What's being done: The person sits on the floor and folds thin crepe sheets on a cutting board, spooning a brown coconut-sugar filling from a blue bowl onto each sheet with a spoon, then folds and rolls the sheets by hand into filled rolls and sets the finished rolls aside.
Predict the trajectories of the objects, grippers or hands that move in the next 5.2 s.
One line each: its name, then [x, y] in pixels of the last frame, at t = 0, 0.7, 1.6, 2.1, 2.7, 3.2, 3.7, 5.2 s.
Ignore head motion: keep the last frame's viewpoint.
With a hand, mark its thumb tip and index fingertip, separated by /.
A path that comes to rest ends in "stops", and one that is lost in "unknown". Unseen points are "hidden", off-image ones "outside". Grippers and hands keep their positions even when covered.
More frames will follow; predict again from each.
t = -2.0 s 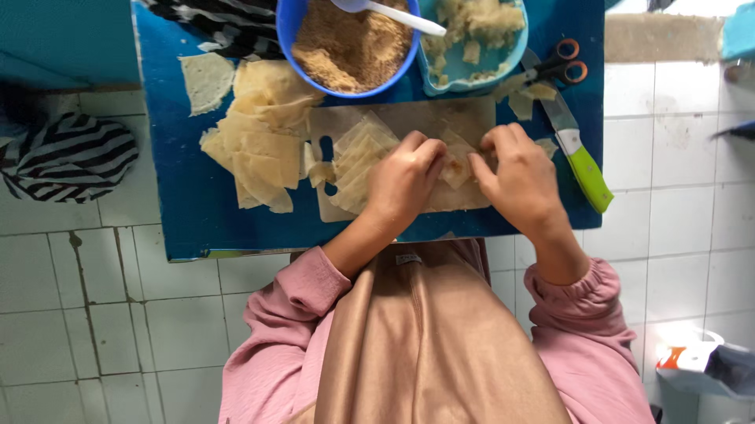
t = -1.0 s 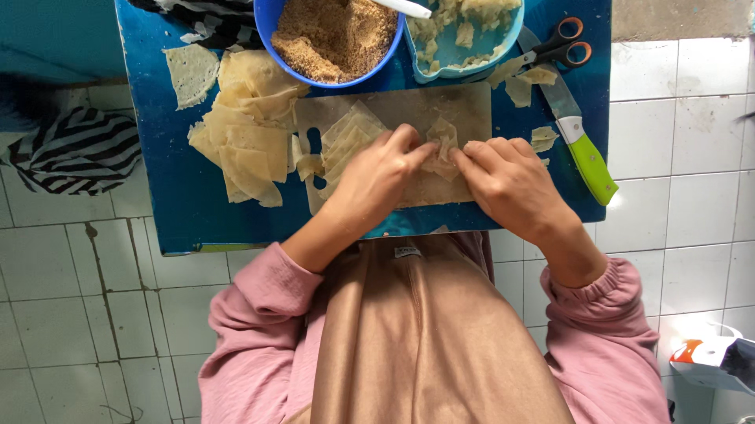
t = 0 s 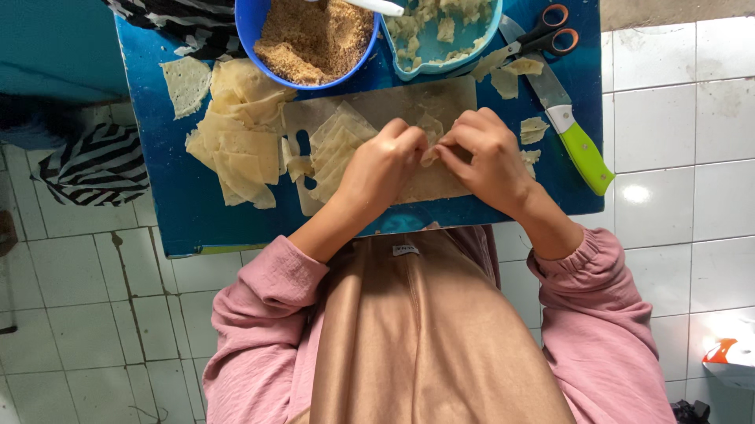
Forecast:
thin crepe sheet: [431, 148] [427, 143] [425, 138] [428, 137] [425, 134] [424, 123] [428, 112] hidden
left hand: [422, 149]/[421, 144] [422, 146]/[418, 136] [421, 147]/[413, 131] [417, 147]/[416, 139] [427, 138]/[415, 135] [420, 137]/[419, 109] [410, 139]/[416, 104] [186, 135]/[159, 114]
right hand: [441, 153]/[446, 146] [440, 149]/[439, 142] [440, 143]/[441, 133] [440, 135]/[441, 130] [440, 135]/[440, 126] [437, 135]/[430, 124] [438, 113]/[436, 104] unknown

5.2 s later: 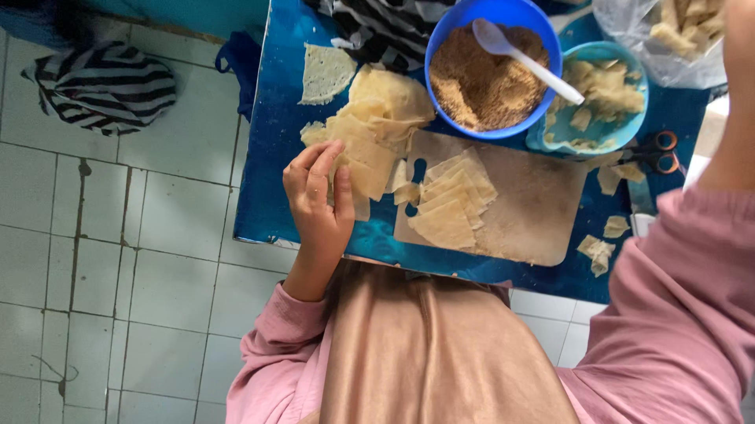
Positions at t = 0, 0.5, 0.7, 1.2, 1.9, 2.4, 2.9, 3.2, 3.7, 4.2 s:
left hand: [346, 168]/[338, 145] [360, 209]/[360, 197] [358, 222]/[357, 211] [355, 220]/[356, 215] [354, 225]/[357, 221] [387, 241]/[392, 240] [393, 240]/[397, 238] [403, 244]/[405, 239] [437, 242]/[440, 230] [436, 234]/[435, 216]

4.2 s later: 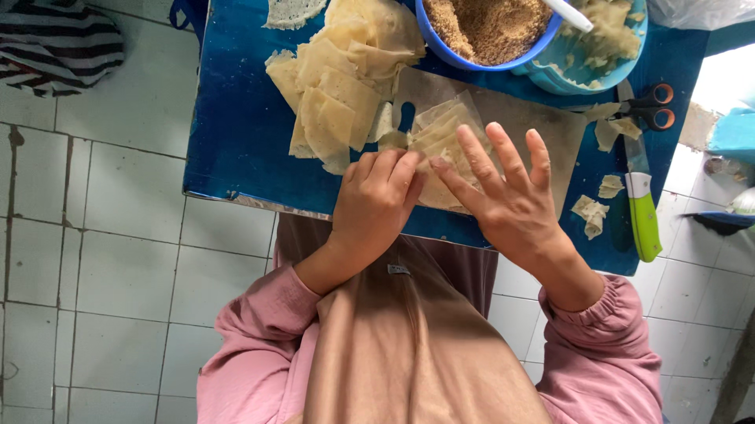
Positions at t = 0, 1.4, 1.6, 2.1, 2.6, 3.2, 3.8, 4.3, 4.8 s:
left hand: [421, 177]/[421, 154] [423, 182]/[431, 162] [430, 163]/[419, 161] [436, 137]/[424, 123] [436, 136]/[433, 111] [438, 138]/[436, 106] [434, 138]/[435, 108] [432, 156]/[435, 116] [435, 157]/[446, 130]
right hand: [477, 181]/[443, 156] [493, 161]/[462, 138] [497, 162]/[466, 139] [508, 161]/[478, 134] [504, 153]/[480, 119] [513, 134]/[502, 109] [582, 93]/[584, 99] [477, 188]/[450, 170] [481, 145]/[466, 135]

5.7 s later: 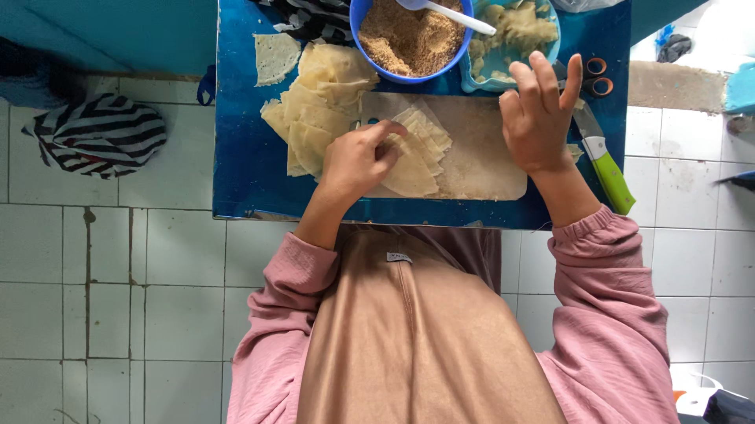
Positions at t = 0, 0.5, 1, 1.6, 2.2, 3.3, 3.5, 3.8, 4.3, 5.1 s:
white plastic spoon: [446, 13] [446, 13] [446, 13] [446, 13] [446, 13] [425, 17] [416, 11] [456, 16] [525, 180] [548, 157]
thin crepe sheet: hidden [409, 174] [421, 173] [416, 176] [484, 168] stops
left hand: [394, 150]/[403, 132] [397, 159]/[393, 149] [399, 165]/[395, 156] [398, 147]/[389, 144] [460, 173]/[447, 165] [456, 164]/[458, 158] [460, 168]/[462, 161] [469, 167]/[469, 156] [463, 167]/[470, 137] [475, 171]/[480, 147]
right hand: [509, 90]/[508, 95] [436, 202]/[428, 195] [483, 190]/[483, 188] [455, 194]/[453, 187] [501, 71]/[517, 42] outside/[432, 7] outside [511, 1]/[486, 9] [569, 186]/[542, 175] [577, 160]/[563, 153]

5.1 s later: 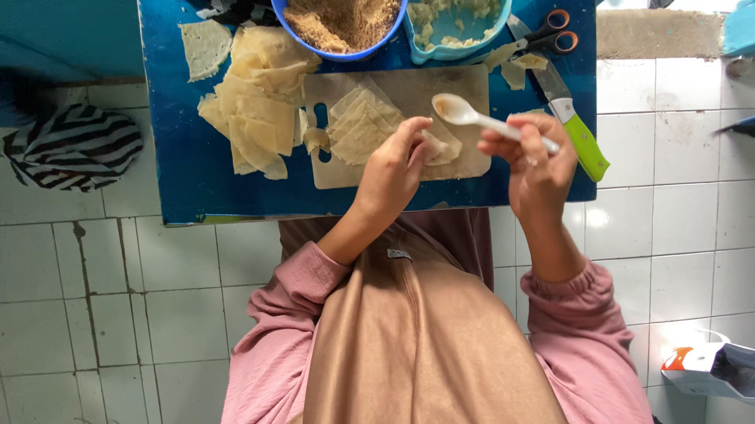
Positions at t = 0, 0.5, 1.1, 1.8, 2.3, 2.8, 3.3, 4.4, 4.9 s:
white plastic spoon: [493, 124] outside stops
thin crepe sheet: [441, 145] [438, 142] [432, 136] [433, 134] [433, 133] [431, 134] [431, 127] [423, 105] hidden
left hand: [426, 146]/[426, 120] [427, 149]/[425, 145] [428, 147]/[426, 143] [426, 159]/[427, 144] [424, 144]/[419, 140] [424, 128]/[416, 123] [415, 137]/[418, 130] [390, 123]/[404, 86] [341, 110]/[339, 96]

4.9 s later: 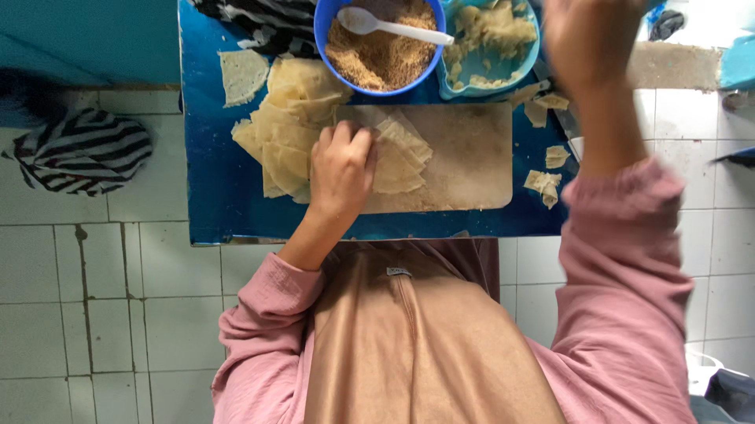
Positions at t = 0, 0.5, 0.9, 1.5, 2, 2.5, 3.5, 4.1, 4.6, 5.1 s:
white plastic spoon: [395, 28] [395, 28] [395, 28] [395, 28] [376, 26] [387, 29] [488, 202] [442, 53] [404, 57] [404, 57]
thin crepe sheet: hidden [394, 170] [394, 172] [455, 181] [455, 181] [455, 181] [455, 181] [463, 184] [461, 186] [455, 184]
left hand: [373, 148]/[372, 135] [377, 147]/[368, 133] [381, 150]/[373, 147] [427, 187]/[416, 175] [415, 176]/[419, 162] [384, 158]/[380, 155] [436, 189]/[428, 185] [451, 188]/[452, 172] [449, 192]/[444, 184] [448, 195]/[450, 180]
right hand: [544, 25]/[546, 34] [428, 194]/[421, 183] [433, 200]/[429, 192] [469, 107]/[473, 83] [402, 14]/[398, 10] [437, 5]/[415, 19] [519, 223]/[508, 210] [491, 54]/[467, 62] [474, 192]/[490, 189] [467, 190]/[467, 179]

